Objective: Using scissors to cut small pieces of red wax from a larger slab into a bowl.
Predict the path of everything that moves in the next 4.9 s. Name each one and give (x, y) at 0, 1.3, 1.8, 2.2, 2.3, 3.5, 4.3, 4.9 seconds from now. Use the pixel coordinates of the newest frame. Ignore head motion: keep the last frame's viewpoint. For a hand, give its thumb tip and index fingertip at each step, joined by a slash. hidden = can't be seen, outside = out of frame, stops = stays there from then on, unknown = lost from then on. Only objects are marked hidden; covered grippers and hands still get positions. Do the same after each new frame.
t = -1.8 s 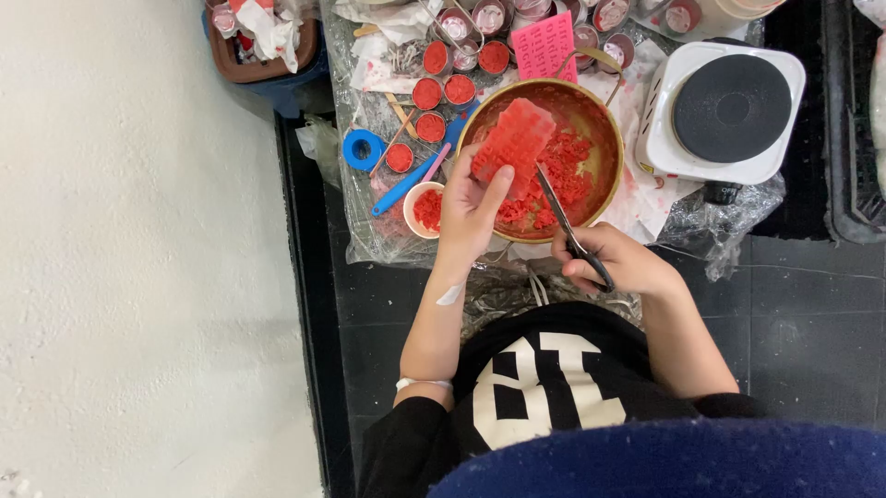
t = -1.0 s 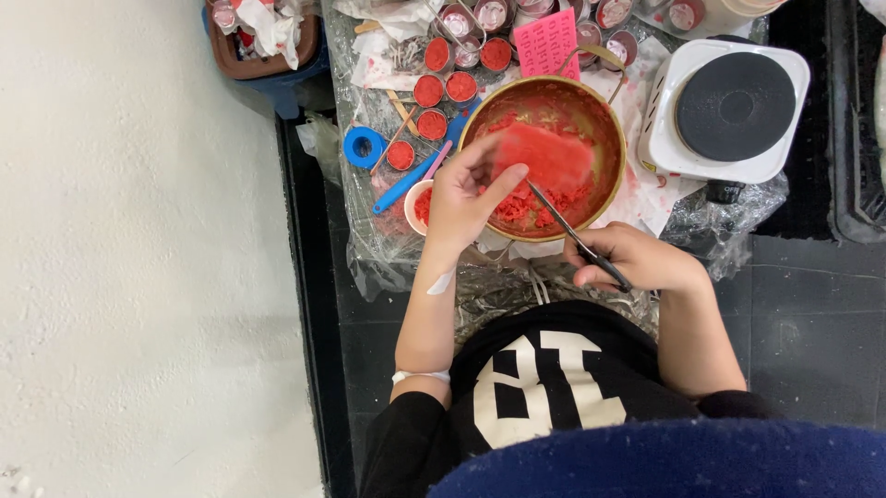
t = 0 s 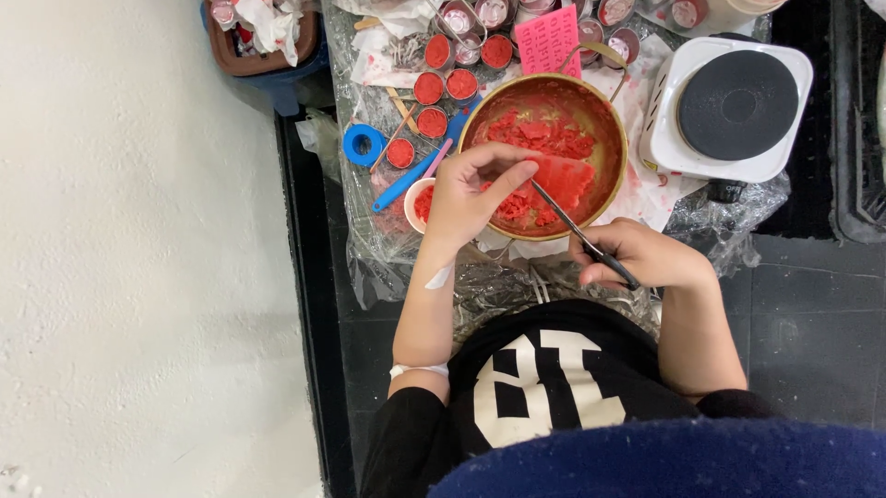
black-handled scissors: (580, 235) (586, 199) (585, 200) (584, 200) (584, 200) (581, 200) (593, 197) (617, 164)
red wax slab: (556, 181) (525, 191) (525, 191) (525, 191) (525, 191) (525, 191) (541, 175) (545, 187)
left hand: (528, 172)/(531, 158) (424, 183)/(423, 164) (480, 182)/(479, 186) (487, 184)/(486, 176) (488, 178)/(488, 170) (417, 204)/(410, 201) (531, 186)/(517, 155) (529, 184)/(524, 154)
right hand: (582, 281)/(597, 269) (572, 234)/(583, 237) (570, 237)/(582, 240) (570, 237)/(583, 240) (570, 238)/(583, 239) (568, 236)/(577, 239) (592, 238)/(570, 224) (576, 189)/(579, 187)

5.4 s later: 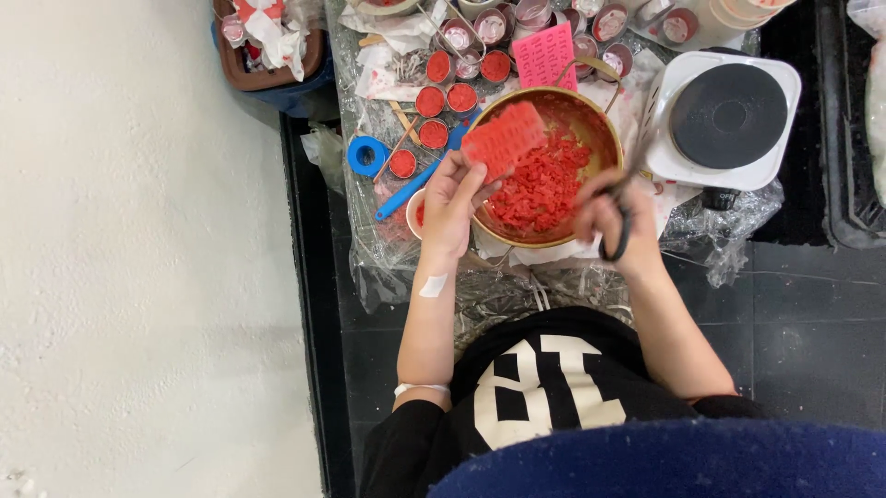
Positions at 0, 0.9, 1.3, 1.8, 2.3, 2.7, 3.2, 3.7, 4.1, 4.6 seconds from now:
black-handled scissors: (630, 176) (555, 232) (555, 236) (556, 237) (556, 237) (554, 238) (559, 238) (559, 241) (571, 221) (585, 210)
red wax slab: (504, 140) (518, 135) (542, 157) (543, 186) (549, 177) (539, 174) (524, 190) (521, 205) (521, 205) (536, 206)
left hand: (482, 170)/(477, 170) (499, 174)/(493, 158) (499, 173)/(494, 150) (506, 180)/(521, 153) (516, 188)/(522, 151) (518, 190)/(522, 147) (507, 188)/(502, 166) (505, 195)/(509, 180) (447, 190)/(443, 170) (532, 229)/(534, 200)
right hand: (594, 201)/(584, 200) (542, 263)/(547, 269) (544, 276)/(550, 272) (548, 277)/(556, 274) (550, 279)/(549, 273) (547, 278)/(559, 273) (553, 283)/(566, 272) (553, 283)/(570, 275) (558, 259)/(576, 255) (568, 244)/(580, 248)

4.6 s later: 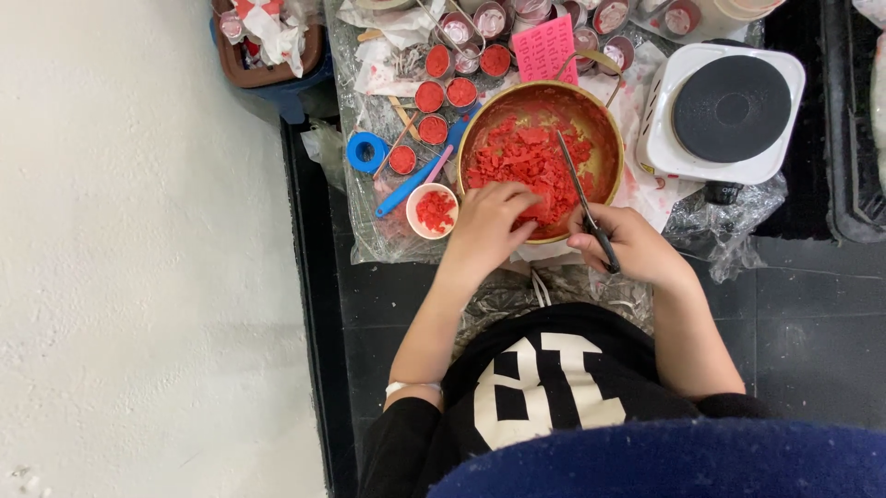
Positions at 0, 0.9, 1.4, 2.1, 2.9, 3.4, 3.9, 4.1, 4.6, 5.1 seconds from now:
black-handled scissors: (586, 206) (554, 234) (558, 233) (559, 234) (558, 234) (556, 234) (602, 208) (585, 169) (615, 135) (605, 144)
red wax slab: (536, 203) (499, 135) (506, 135) (509, 149) (527, 161) (519, 184) (519, 184) (541, 177) (527, 166) (530, 180)
left hand: (532, 226)/(534, 197) (491, 180)/(493, 170) (506, 179)/(504, 158) (508, 181)/(505, 167) (512, 190)/(513, 165) (490, 192)/(491, 164) (490, 198)/(483, 173) (543, 194)/(536, 155) (515, 170)/(511, 145) (517, 173)/(523, 161)
right hand: (569, 240)/(581, 245) (549, 275)/(551, 269) (550, 271)/(559, 268) (554, 274)/(568, 268) (553, 275)/(567, 268) (548, 269)/(566, 264) (575, 232)/(590, 205) (579, 223)/(592, 163) (550, 158)/(587, 135) (540, 169)/(571, 148)

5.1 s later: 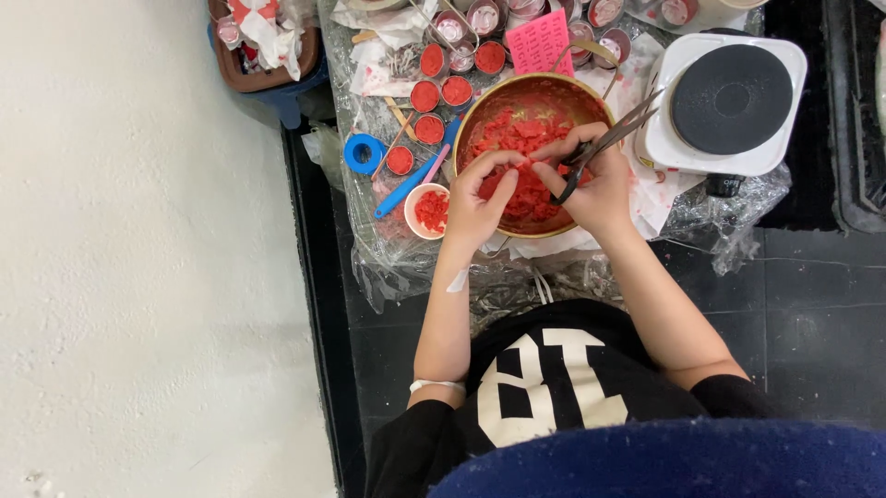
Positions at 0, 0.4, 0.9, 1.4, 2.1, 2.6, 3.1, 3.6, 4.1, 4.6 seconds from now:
black-handled scissors: (602, 142) (620, 129) (597, 128) (520, 153) (514, 143) (509, 172) (593, 153) (594, 146) (590, 143) (602, 130)
red wax slab: (526, 180) (513, 176) (440, 192) (425, 192) (421, 183) (430, 186) (510, 169) (512, 181) stops
left hand: (514, 172)/(520, 161) (498, 170)/(500, 155) (427, 182)/(418, 167) (416, 185)/(395, 165) (413, 186)/(395, 171) (422, 181)/(421, 169) (501, 179)/(500, 161) (508, 183)/(491, 156) (507, 183)/(488, 157) (506, 183)/(497, 153)
right hand: (537, 169)/(568, 148) (550, 162)/(580, 140) (529, 170)/(562, 138) (523, 181)/(527, 155) (478, 186)/(504, 158) (465, 190)/(497, 167) (516, 171)/(560, 155) (521, 170)/(562, 151) (529, 164)/(561, 152) (536, 160)/(569, 143)

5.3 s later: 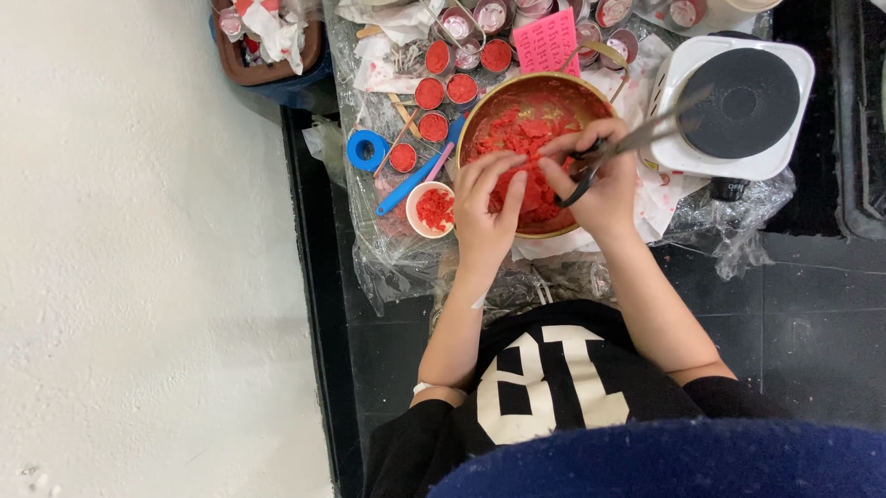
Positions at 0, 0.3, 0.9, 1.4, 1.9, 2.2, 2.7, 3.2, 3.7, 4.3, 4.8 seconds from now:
black-handled scissors: (617, 148) (582, 198) (542, 223) (546, 225) (548, 223) (549, 226) (555, 226) (567, 211) (595, 199) (591, 197) (635, 166)
red wax slab: (526, 180) (524, 193) (513, 189) (514, 191) (515, 193) (516, 192) (521, 192) (516, 185) (528, 180) (530, 179) (557, 178)
left hand: (521, 175)/(518, 160) (514, 175)/(523, 156) (496, 168)/(495, 158) (494, 167)/(491, 156) (499, 171)/(497, 158) (496, 171)/(497, 160) (510, 175)/(507, 162) (452, 191)/(449, 183) (528, 179)/(526, 138) (531, 185)/(524, 163) (527, 180)/(524, 172)
right hand: (545, 164)/(586, 145) (527, 179)/(565, 173) (527, 259)/(543, 249) (534, 262)/(550, 252) (537, 263)/(553, 250) (541, 268)/(551, 252) (545, 265)/(557, 252) (568, 251)/(564, 248) (623, 221)/(573, 231) (609, 223)/(570, 231) (576, 192)/(583, 165)

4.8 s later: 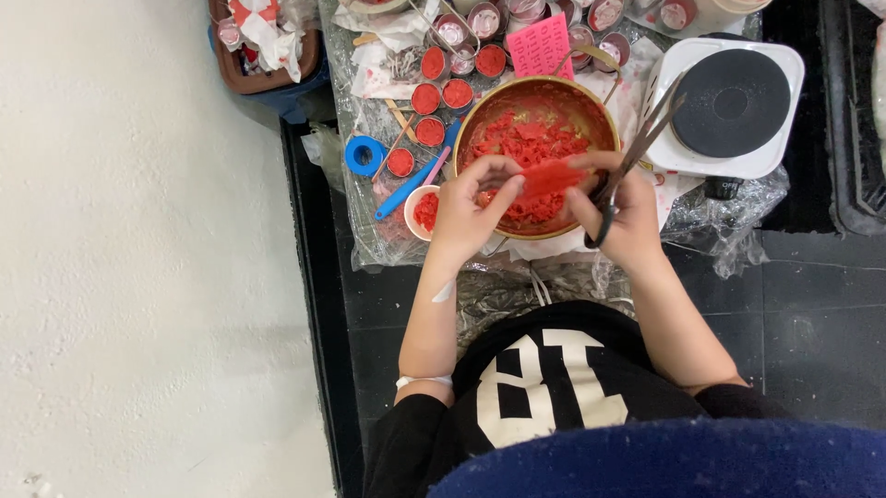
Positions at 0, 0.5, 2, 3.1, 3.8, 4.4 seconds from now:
black-handled scissors: (624, 166) (584, 167) (554, 229) (562, 228) stops
red wax slab: (548, 178) (538, 198) (517, 137) (529, 147) (539, 168) (544, 166)
left hand: (519, 181)/(516, 173) (531, 197)/(528, 184) (490, 153)/(484, 145) (510, 172)/(504, 159) (516, 187)/(513, 166) (515, 183)/(500, 147)
right hand: (567, 192)/(574, 165) (545, 195)/(550, 192) (539, 267)/(560, 254) (550, 262)/(571, 257) (564, 271)/(573, 266) (562, 272)/(576, 266)

